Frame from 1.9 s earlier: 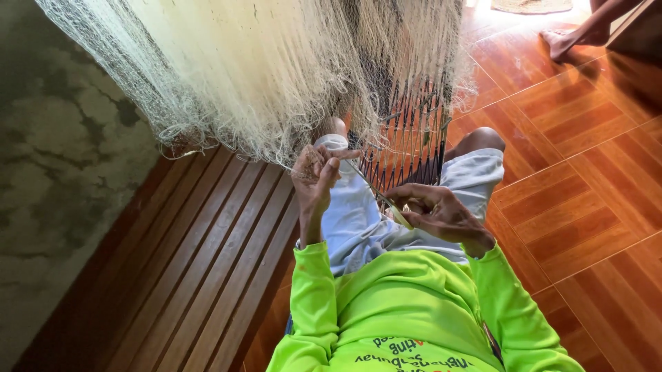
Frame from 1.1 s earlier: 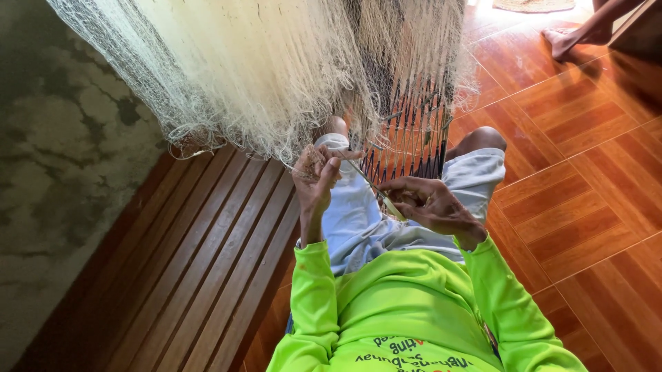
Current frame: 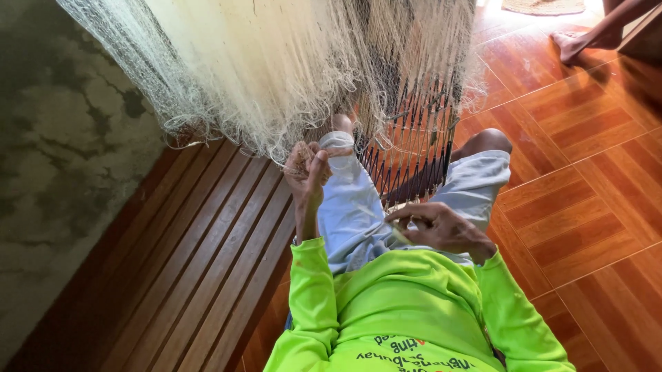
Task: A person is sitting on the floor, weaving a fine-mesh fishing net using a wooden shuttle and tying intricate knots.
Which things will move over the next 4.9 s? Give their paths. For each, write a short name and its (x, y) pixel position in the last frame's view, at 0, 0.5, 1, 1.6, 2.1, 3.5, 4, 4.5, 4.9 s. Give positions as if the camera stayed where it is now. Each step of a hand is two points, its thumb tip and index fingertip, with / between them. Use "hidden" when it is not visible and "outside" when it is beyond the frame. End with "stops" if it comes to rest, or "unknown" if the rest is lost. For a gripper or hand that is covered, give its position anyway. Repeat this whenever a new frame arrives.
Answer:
small yellow-handled scissors: (393, 227) (368, 227) stops
wooden netting shuttle: hidden (430, 216) (406, 221) (387, 195) (390, 192) hidden (397, 139) (374, 151) (375, 149)
left hand: (321, 153)/(320, 167) (321, 153)/(327, 165) (319, 160)/(330, 166) (323, 170)/(330, 183) (335, 165)/(334, 154) (314, 152)/(328, 162) (307, 150)/(325, 161) (318, 149)/(330, 159) (320, 151)/(332, 159)
right hand: (403, 235)/(388, 219) (375, 233)/(369, 221) (389, 170)/(361, 184) (381, 141)/(375, 137) (380, 147)/(378, 143) (430, 143)/(428, 132) (397, 149)/(386, 138) (383, 159)/(373, 149) (385, 157)/(380, 149)

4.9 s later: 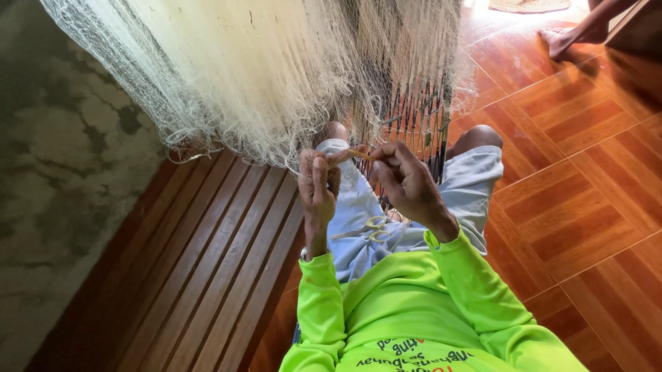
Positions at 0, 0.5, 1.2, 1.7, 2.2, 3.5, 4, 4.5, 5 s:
wooden netting shuttle: (368, 157) (369, 157) (369, 157) (356, 159) (340, 152) (337, 146) (319, 142) (310, 141) (354, 143)
white fine-mesh fishing net: (269, 76) (270, 73) (272, 72) (274, 71) (270, 72) (306, 84) stops
left hand: (314, 162)/(326, 169) (314, 160)/(326, 170) (313, 159)/(324, 172) (316, 157)/(330, 166) (310, 150)/(319, 146) (325, 149)/(336, 149) (306, 146)/(317, 140) (296, 147)/(309, 144) (336, 148)/(326, 135)
right hand: (378, 165)/(373, 157) (377, 164)/(371, 155) (379, 163)/(373, 154) (371, 166)/(371, 149) (371, 154)/(358, 145) (387, 152)/(381, 156) (411, 166)/(410, 173) (450, 142)/(444, 153) (423, 141)/(419, 141)

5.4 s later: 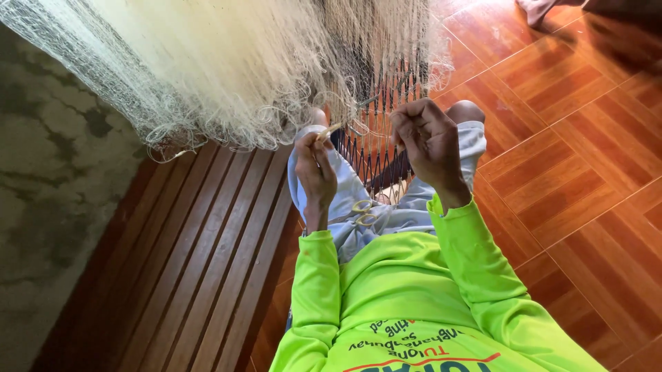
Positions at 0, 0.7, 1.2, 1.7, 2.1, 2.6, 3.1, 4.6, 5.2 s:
wooden netting shuttle: (323, 135) (264, 152) (279, 164) (292, 165) (281, 170) (269, 172) (260, 171) (307, 184) (303, 181)
left hand: (316, 143)/(321, 135) (271, 151)/(293, 160) (291, 143)/(276, 128) (327, 148)/(327, 149) (305, 147)/(309, 149) (292, 148)/(297, 151) (278, 148)/(284, 150) (336, 173)/(339, 165) (331, 164)/(336, 163)
right hand: (395, 119)/(392, 119) (362, 145)/(359, 147) (353, 155)/(351, 157) (346, 161)/(343, 161) (358, 164)/(355, 172) (363, 159)/(358, 168) (367, 154)/(362, 161) (349, 176)/(349, 176) (353, 150)/(347, 159)

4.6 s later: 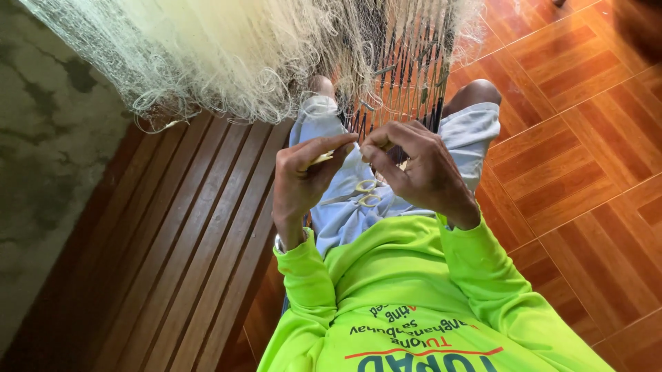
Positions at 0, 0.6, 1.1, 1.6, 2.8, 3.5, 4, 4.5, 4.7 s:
wooden netting shuttle: (322, 158) (317, 154) (307, 160) (303, 159) (314, 157) (317, 158) (333, 154) (311, 151) (316, 148)
left hand: (353, 149)/(358, 140) (349, 139)/(354, 138) (347, 144)/(349, 141) (340, 142)/(344, 144) (343, 149)/(348, 147) (342, 143)/(346, 142) (354, 139)/(359, 142) (334, 132)/(340, 136) (341, 136)/(346, 137)
right hand: (367, 153)/(367, 153) (376, 125)/(368, 135) (346, 126)/(342, 128) (361, 137)/(343, 129) (362, 132)/(346, 130) (364, 135)/(364, 137) (353, 135)/(352, 135) (379, 99)/(373, 100) (378, 106)/(372, 86)

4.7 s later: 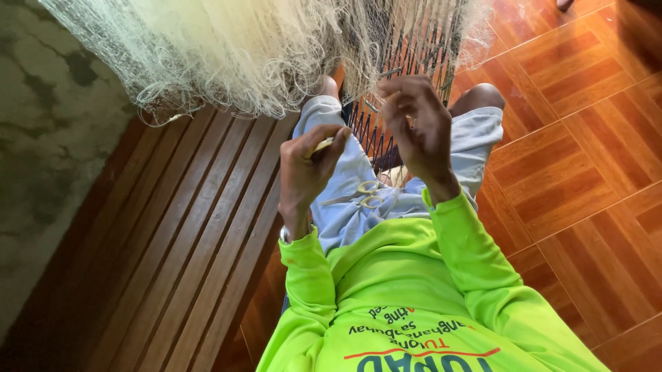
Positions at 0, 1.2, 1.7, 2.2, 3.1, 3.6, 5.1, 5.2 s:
wooden netting shuttle: (322, 146) (368, 135) (403, 164) (384, 131) (453, 104) (464, 108) (477, 107) (478, 107)
white fine-mesh fishing net: (251, 52) (251, 52) (271, 39) (267, 31) (242, 54) (264, 40) (239, 12) (245, 13)
left hand: (347, 134)/(352, 135) (302, 92)/(313, 92) (292, 96)/(296, 86) (296, 111)/(311, 92) (248, 130)/(263, 131) (266, 112)/(285, 117) (236, 146)/(258, 140) (237, 143)/(256, 138)
right hand: (386, 104)/(380, 84) (384, 156)/(373, 153) (376, 164)/(370, 164) (371, 129)/(343, 146) (426, 90)/(409, 89) (433, 92)/(416, 88) (444, 88)/(442, 69) (443, 88)/(440, 70)

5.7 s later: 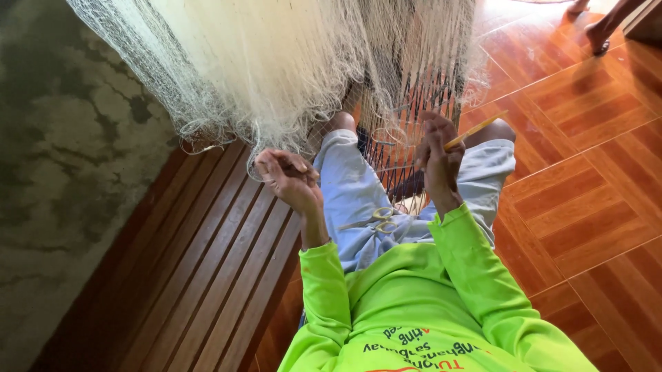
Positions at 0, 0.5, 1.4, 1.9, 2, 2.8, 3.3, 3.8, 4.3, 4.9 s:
wooden netting shuttle: (465, 135) (449, 136) (511, 99) (559, 69) (560, 70) (564, 74) (506, 97) (458, 117) (454, 116) (454, 113)
white fine-mesh fishing net: (282, 67) (285, 53) (269, 60) (256, 71) (255, 73) (267, 51) (267, 47) (263, 59) (260, 67) (269, 60)
left hand: (260, 156)/(277, 156) (254, 169)/(272, 166) (247, 186)/(266, 175) (273, 164)/(285, 157) (282, 161)/(299, 153) (315, 165)/(329, 148) (326, 169)/(341, 143) (306, 161)/(309, 153) (321, 149)/(321, 159) (323, 139)/(338, 149)
right hand: (429, 124)/(424, 113) (423, 127)/(414, 134) (364, 131)/(396, 97) (524, 41)/(518, 41) (597, 11)/(573, 57) (531, 74)/(553, 60) (436, 129)/(387, 127) (415, 121)/(403, 122) stops

